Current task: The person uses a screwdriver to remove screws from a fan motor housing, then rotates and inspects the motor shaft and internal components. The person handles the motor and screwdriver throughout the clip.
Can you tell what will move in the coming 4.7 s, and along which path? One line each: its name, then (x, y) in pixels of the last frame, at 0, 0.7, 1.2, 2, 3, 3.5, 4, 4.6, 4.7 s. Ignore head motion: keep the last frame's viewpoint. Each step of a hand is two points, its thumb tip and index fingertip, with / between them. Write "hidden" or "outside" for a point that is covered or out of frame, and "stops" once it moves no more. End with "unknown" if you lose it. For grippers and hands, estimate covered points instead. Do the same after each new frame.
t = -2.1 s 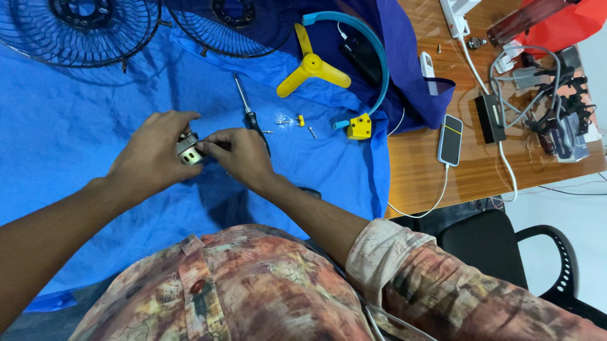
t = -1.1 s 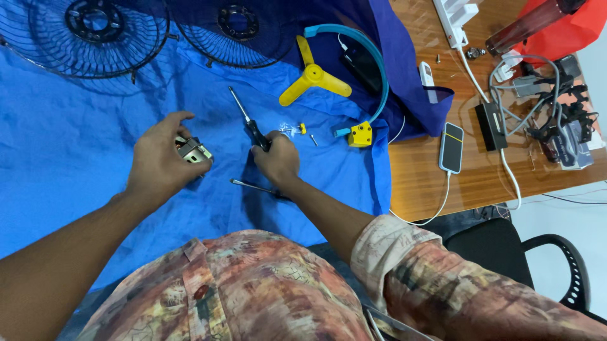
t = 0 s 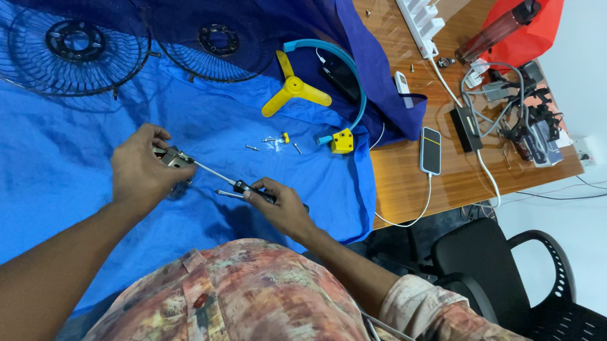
metal fan motor: (176, 170) (161, 168) (157, 172) (162, 175) (154, 179) (154, 179) (152, 181) (150, 175) (151, 174)
black-handled screwdriver: (241, 187) (238, 179) (233, 176) (231, 149) (155, 131) (147, 133) (169, 135) (184, 160) (185, 162)
left hand: (191, 168)/(167, 139) (168, 154)/(135, 137) (167, 162)/(148, 140) (174, 173)/(155, 148) (159, 171)/(138, 152) (158, 172)/(136, 152) (162, 173)/(137, 157) (155, 163)/(128, 148) (155, 162)/(128, 148)
right hand: (246, 195)/(248, 194) (243, 187)/(244, 189) (241, 182)/(241, 185) (229, 166)/(230, 156) (152, 158)/(159, 156) (156, 162)/(166, 158) (148, 161)/(167, 162) (201, 168)/(203, 158) (203, 168)/(206, 160)

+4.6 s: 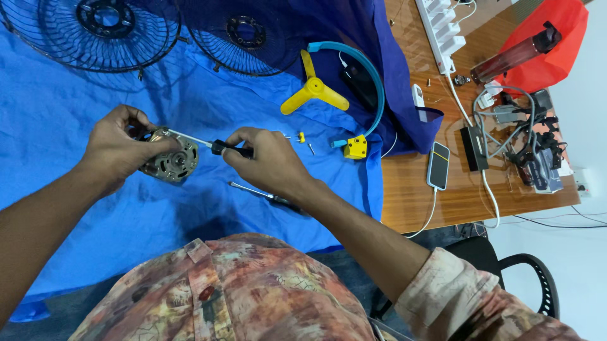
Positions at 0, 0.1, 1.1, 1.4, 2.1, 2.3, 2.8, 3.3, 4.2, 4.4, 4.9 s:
black-handled screwdriver: (218, 147) (219, 148) (221, 153) (222, 158) (224, 158) (227, 160) (227, 153) (229, 156) (224, 149) (225, 150) (228, 144)
right hand: (228, 156)/(230, 146) (230, 156)/(232, 148) (230, 169)/(241, 152) (231, 158)/(239, 162) (234, 157)/(239, 165) (230, 173)/(240, 163) (241, 155)/(246, 161) (242, 162)/(253, 166) (242, 167)/(256, 156) (246, 153)/(252, 154) (244, 159)/(263, 135)

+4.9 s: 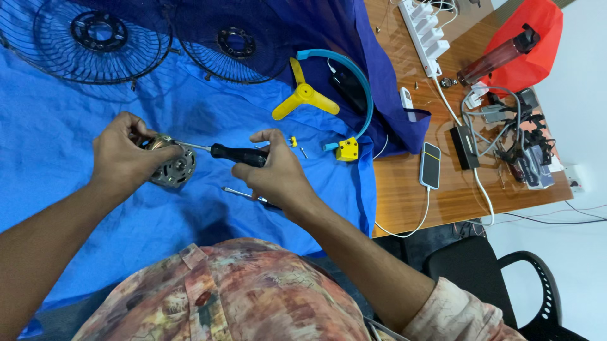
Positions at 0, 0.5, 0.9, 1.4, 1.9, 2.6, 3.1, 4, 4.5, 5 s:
black-handled screwdriver: (218, 151) (218, 156) (221, 158) (222, 158) (224, 157) (222, 162) (219, 159) (221, 162) (224, 163) (216, 155)
right hand: (234, 164)/(253, 140) (231, 160)/(243, 155) (237, 168)/(248, 164) (248, 153)/(248, 169) (242, 172)/(254, 146) (242, 161)/(247, 169) (233, 172)/(248, 167) (241, 156)/(245, 184) (236, 181)/(257, 157) (230, 159)/(246, 152)

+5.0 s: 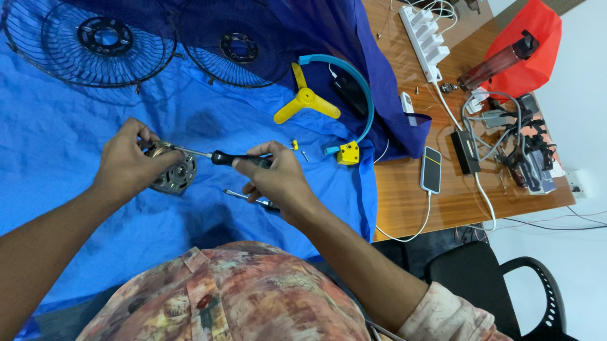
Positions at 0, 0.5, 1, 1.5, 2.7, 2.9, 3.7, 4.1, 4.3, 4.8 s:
black-handled screwdriver: (218, 157) (220, 153) (215, 148) (218, 147) (213, 143) (213, 147) (225, 154) (235, 159) (230, 160) (223, 160)
right hand: (233, 162)/(248, 155) (246, 150)/(266, 141) (240, 147)/(257, 133) (251, 140)/(258, 126) (235, 135)/(249, 125) (243, 128)/(249, 133) (245, 142)/(261, 131) (262, 147)/(264, 154) (258, 151)/(258, 158) (247, 161)/(257, 160)

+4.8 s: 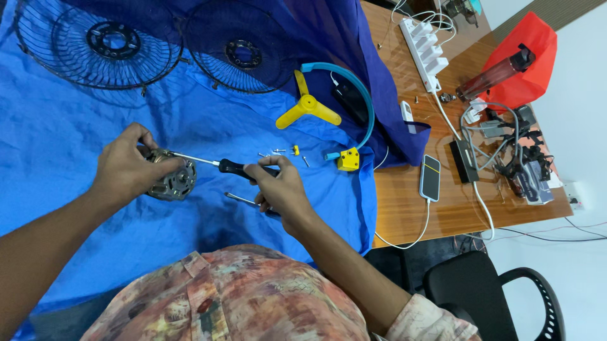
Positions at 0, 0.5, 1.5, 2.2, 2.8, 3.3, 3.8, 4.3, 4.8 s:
right hand: (250, 167)/(260, 167) (244, 178)/(249, 161) (256, 163)/(262, 155) (249, 171)/(258, 161) (252, 154)/(267, 145) (260, 145)/(264, 161) (259, 147)/(265, 159) (252, 157)/(261, 149) (258, 140)/(264, 158)

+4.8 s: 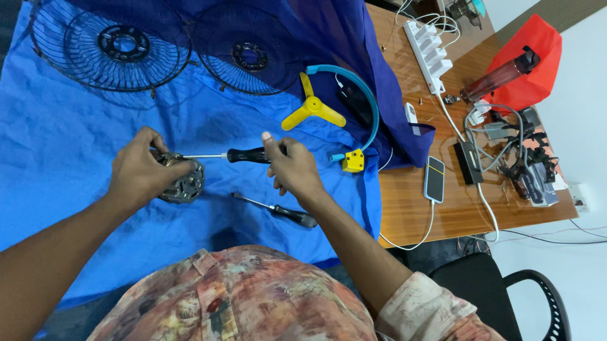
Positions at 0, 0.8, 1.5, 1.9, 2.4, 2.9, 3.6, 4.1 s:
right hand: (263, 141)/(269, 158) (255, 129)/(260, 135) (260, 135)/(272, 141) (250, 139)/(262, 144) (246, 145)/(256, 137) (261, 146)/(272, 166) (255, 145)/(264, 161) (250, 158)/(263, 151)

